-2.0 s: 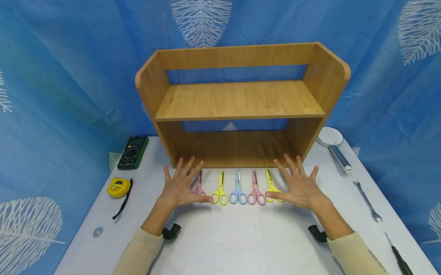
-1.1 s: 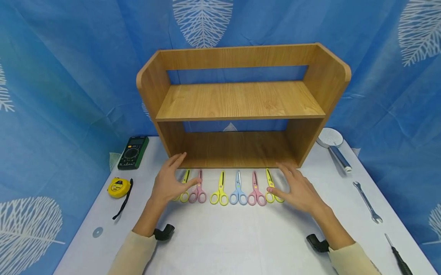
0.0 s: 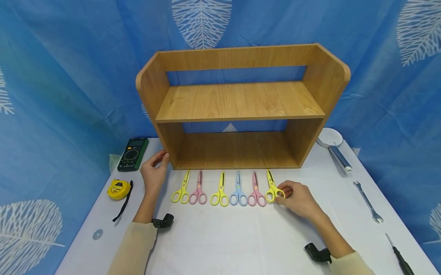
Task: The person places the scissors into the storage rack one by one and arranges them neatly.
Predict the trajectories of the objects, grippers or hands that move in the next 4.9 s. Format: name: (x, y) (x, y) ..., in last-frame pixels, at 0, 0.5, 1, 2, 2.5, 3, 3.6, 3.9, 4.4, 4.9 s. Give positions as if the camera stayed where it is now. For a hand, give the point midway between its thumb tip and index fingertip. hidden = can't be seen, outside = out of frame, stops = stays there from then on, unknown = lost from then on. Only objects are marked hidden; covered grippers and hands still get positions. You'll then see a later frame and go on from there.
yellow scissors: (273, 189) (263, 165) (207, 106) (174, 105) stops
pink scissors: (256, 192) (256, 192) (256, 192) (256, 192) (256, 192) (256, 192) (256, 191) (258, 189) (255, 175) (230, 127)
right hand: (279, 196) (269, 171) (211, 110) (179, 106) (218, 122) (254, 172) (260, 197) (262, 197) (261, 181) (237, 134)

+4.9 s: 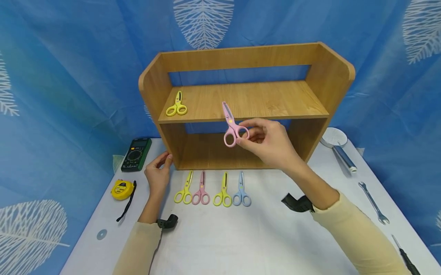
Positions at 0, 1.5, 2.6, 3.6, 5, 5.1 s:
pink scissors: (233, 127) (198, 104) stops
light blue scissors: (242, 192) (242, 192) (242, 192) (245, 186) (219, 103) (218, 103)
right hand: (239, 135) (212, 105) (246, 192) (249, 190) (221, 105) (221, 106)

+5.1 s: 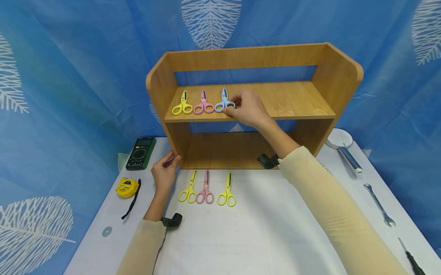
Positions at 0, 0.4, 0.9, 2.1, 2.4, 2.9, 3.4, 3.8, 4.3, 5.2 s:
yellow scissors: (227, 192) (227, 192) (227, 192) (228, 191) (230, 190) (235, 173) (257, 107) (249, 97) (247, 102) (248, 101)
right hand: (227, 106) (233, 104) (247, 147) (231, 202) (233, 197) (241, 180) (262, 113) (254, 98) (253, 105) (222, 176)

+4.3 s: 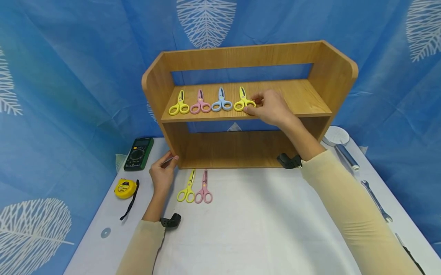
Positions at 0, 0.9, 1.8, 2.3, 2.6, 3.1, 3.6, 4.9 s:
pink scissors: (204, 189) (204, 189) (205, 189) (212, 184) (223, 172) (272, 103) (271, 99) (268, 100)
right hand: (250, 103) (220, 176) (207, 198) (216, 188) (229, 178) (277, 109) (276, 98) (232, 157)

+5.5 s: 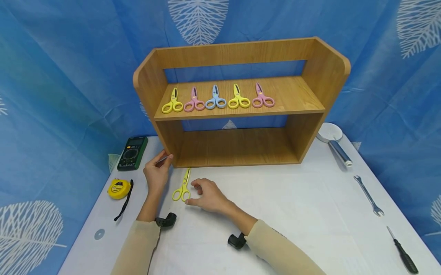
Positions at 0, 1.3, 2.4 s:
yellow scissors: (184, 187) (193, 178) (288, 94)
right hand: (189, 194) (199, 183) (296, 91)

